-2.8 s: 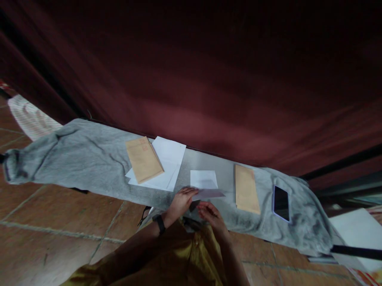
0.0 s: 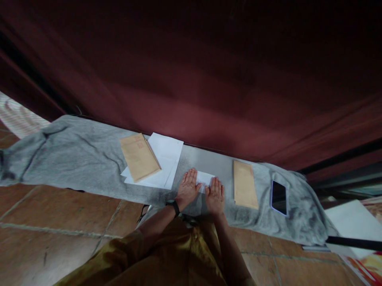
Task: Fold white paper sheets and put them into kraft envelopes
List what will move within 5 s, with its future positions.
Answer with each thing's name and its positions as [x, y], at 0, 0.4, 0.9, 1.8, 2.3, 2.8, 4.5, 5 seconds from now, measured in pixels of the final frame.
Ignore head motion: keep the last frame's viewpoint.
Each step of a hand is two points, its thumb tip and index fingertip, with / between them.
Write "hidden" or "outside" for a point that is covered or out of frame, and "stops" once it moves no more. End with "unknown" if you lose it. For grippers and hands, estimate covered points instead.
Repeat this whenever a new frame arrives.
folded white paper sheet: [204, 180] [204, 181] [200, 178] [205, 178] [204, 179] [207, 181] [203, 181] [211, 173]
left hand: [199, 184]/[197, 172] [199, 184]/[196, 172] [196, 184]/[196, 172] [209, 191]/[207, 177] [202, 187]/[200, 174] [197, 188]/[204, 176] [195, 182]/[197, 174] [197, 179]/[191, 171]
right hand: [208, 188]/[213, 179] [209, 186]/[213, 177] [202, 185]/[203, 175] [207, 189]/[209, 177] [208, 187]/[210, 178] [199, 184]/[200, 175] [210, 190]/[213, 180] [215, 181]/[208, 180]

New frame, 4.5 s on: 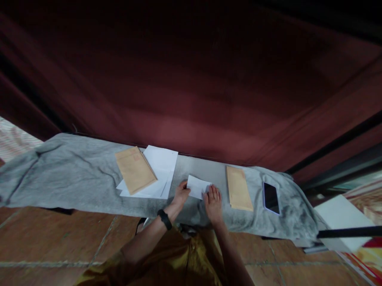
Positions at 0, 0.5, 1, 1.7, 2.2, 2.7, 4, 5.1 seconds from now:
folded white paper sheet: [199, 188] [206, 178] [197, 188] [194, 185] [198, 188] [196, 185] [199, 187] [201, 187]
left hand: [191, 189]/[193, 182] [193, 185]/[187, 179] [185, 191]/[187, 176] [205, 199]/[205, 190] [196, 192]/[194, 180] [190, 193]/[193, 180] [198, 192]/[195, 181] [202, 189]/[202, 178]
right hand: [206, 196]/[208, 186] [210, 186]/[203, 186] [211, 194]/[212, 189] [208, 201]/[208, 193] [209, 200]/[208, 193] [195, 194]/[194, 184] [205, 209]/[202, 198] [205, 209]/[203, 198]

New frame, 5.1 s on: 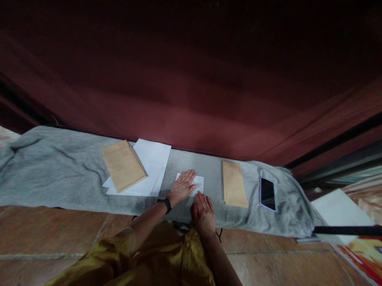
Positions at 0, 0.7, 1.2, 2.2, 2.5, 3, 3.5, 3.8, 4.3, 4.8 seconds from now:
folded white paper sheet: [194, 184] [190, 185] [189, 185] [187, 185] [189, 185] [187, 183] [186, 181] [193, 184] stops
left hand: [195, 186]/[196, 175] [186, 195]/[184, 181] [186, 204]/[184, 189] [186, 206]/[186, 191] [186, 204]/[186, 190] [201, 194]/[201, 183] [202, 190]/[200, 179] [193, 188]/[191, 177] [189, 186]/[187, 175] [189, 186]/[186, 174]
right hand: [197, 207]/[196, 195] [198, 207]/[195, 195] [194, 203]/[193, 194] [194, 187]/[197, 177] [192, 207]/[193, 194] [195, 209]/[191, 199] [194, 207]/[193, 196] [196, 203]/[197, 191] [198, 194]/[201, 182] [200, 189]/[203, 178]

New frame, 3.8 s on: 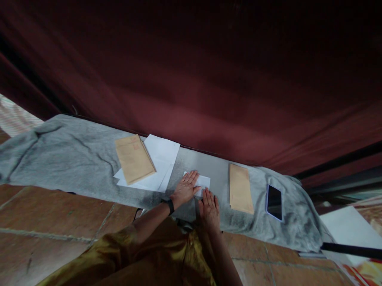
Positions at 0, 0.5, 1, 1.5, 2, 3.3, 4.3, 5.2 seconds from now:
left hand: [200, 188]/[198, 176] [196, 185]/[194, 174] [196, 185]/[193, 173] [196, 186]/[193, 174] [196, 187]/[194, 175] [186, 182]/[183, 172] [189, 189]/[184, 178] [186, 187]/[191, 180]
right hand: [202, 203]/[203, 191] [204, 194]/[208, 183] [207, 190]/[210, 179] [201, 193]/[203, 182] [203, 189]/[208, 179] [203, 187]/[209, 178] [207, 188]/[205, 185] [204, 192]/[207, 183]

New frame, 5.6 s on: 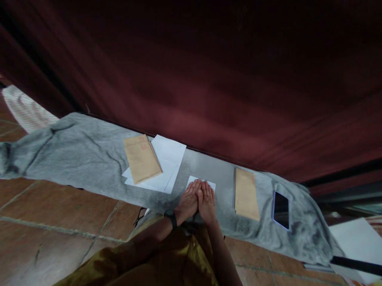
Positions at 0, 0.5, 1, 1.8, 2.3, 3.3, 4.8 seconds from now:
left hand: [198, 197]/[203, 185] [196, 192]/[194, 179] [193, 191]/[193, 179] [196, 188]/[203, 179] [194, 194]/[197, 185] [203, 201]/[207, 190] [196, 198]/[197, 185]
right hand: [200, 193]/[201, 183] [204, 193]/[209, 183] [207, 193]/[213, 184] [208, 185]/[203, 179] [209, 188]/[207, 189] [209, 193]/[207, 187] [198, 200]/[200, 188]

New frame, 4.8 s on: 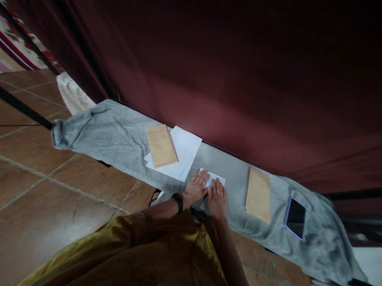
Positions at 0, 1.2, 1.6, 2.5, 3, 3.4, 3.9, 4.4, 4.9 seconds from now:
left hand: [208, 190]/[210, 177] [225, 198]/[227, 190] [225, 192]/[227, 181] [213, 186]/[214, 173] [210, 185]/[209, 172] [205, 186]/[206, 172] [204, 195]/[210, 185] [206, 197]/[209, 184] [208, 199]/[209, 184]
right hand: [210, 191]/[213, 181] [220, 205]/[216, 197] [220, 205]/[217, 196] [220, 207]/[216, 196] [221, 207]/[216, 196] [222, 204]/[218, 195] [207, 189]/[207, 179] [210, 187]/[214, 178] [216, 189]/[222, 180]

